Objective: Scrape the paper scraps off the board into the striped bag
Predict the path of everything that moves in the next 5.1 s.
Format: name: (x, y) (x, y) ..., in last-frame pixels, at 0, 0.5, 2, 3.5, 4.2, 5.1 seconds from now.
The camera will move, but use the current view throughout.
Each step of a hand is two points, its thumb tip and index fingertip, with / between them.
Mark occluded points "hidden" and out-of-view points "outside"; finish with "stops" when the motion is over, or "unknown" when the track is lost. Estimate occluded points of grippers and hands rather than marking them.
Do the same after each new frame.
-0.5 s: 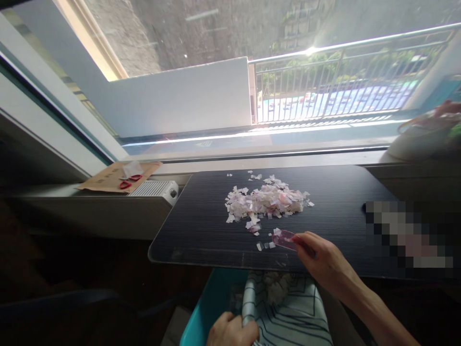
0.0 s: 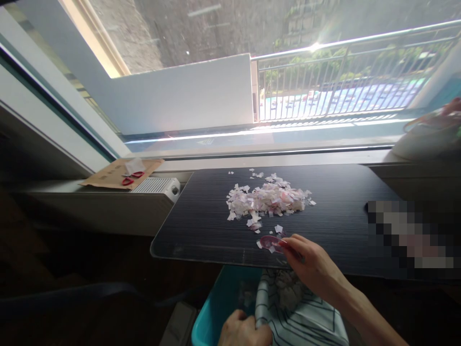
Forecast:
translucent pink scraper: (272, 242) (270, 241) (271, 244) (278, 248) (269, 257) (285, 264)
striped bag: hidden (296, 314) (299, 315) (313, 317) (311, 322) (287, 315)
teal plastic bin: hidden (224, 304) (226, 305) (235, 301) (237, 299) (212, 304)
right hand: (286, 247)/(279, 252) (281, 247)/(277, 252) (285, 250)/(278, 254) (294, 253)/(288, 258) (281, 262)/(277, 271) (299, 264)/(293, 270)

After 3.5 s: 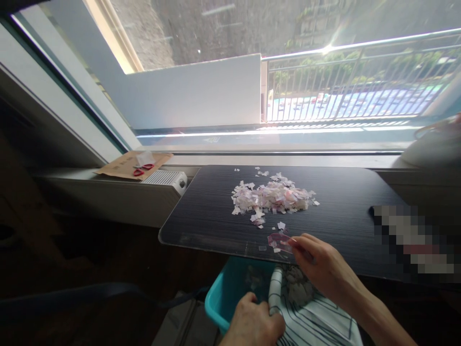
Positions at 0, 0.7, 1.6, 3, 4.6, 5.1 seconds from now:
translucent pink scraper: (280, 242) (270, 250) (286, 258) (268, 263) (302, 231) (302, 233)
striped bag: (310, 311) (308, 315) (285, 307) (309, 318) hidden (289, 304)
teal plastic bin: (236, 290) (237, 288) (213, 290) (234, 288) hidden (217, 291)
loose paper scraps: (275, 245) (274, 246) (275, 241) (275, 241) (285, 231) (289, 238)
left hand: (275, 338)/(272, 331) (277, 338)/(275, 329) (249, 340)/(251, 331) outside/(276, 325) unknown
right hand: (295, 247)/(289, 253) (282, 255)/(278, 264) (299, 259)/(294, 264) (284, 262)/(282, 275) (315, 237)/(308, 236) (314, 240)/(308, 239)

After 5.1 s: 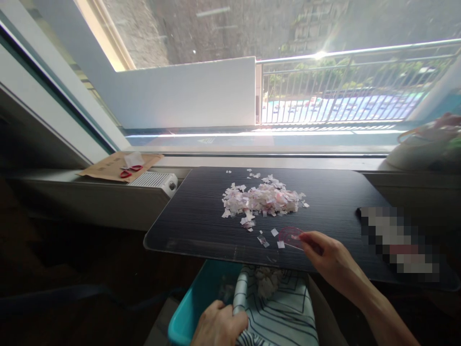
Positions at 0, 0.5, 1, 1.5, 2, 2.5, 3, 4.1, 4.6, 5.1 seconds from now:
translucent pink scraper: (291, 236) (300, 255) (289, 231) (304, 265) (280, 241) (271, 244) (268, 252) (272, 231) (260, 230) (265, 251)
striped bag: (277, 309) (289, 310) (288, 311) (292, 311) (299, 314) (304, 314) (306, 315) (300, 310) (268, 306) (266, 306)
teal plastic bin: (204, 299) (214, 293) (213, 295) (217, 291) (225, 294) (229, 292) (234, 293) (225, 292) (196, 293) (194, 293)
loose paper scraps: (278, 241) (288, 266) (276, 234) (264, 240) (264, 241) (260, 251) (259, 258) (260, 233) (254, 259) (253, 259)
left hand: (240, 338)/(240, 338) outside/(251, 334) outside/(251, 333) outside/(257, 335) outside/(263, 336) outside/(268, 330) outside/(273, 330) outside/(264, 337) (234, 329)/(233, 330) (234, 329)/(231, 330)
right hand: (303, 243)/(297, 242) (314, 260)/(307, 261) (298, 235)/(292, 236) (318, 273)/(313, 276) (292, 248)/(285, 250) (284, 248)/(278, 253) (282, 253)/(277, 260) (281, 235)/(277, 237) (272, 236)/(267, 236) (276, 254)/(271, 256)

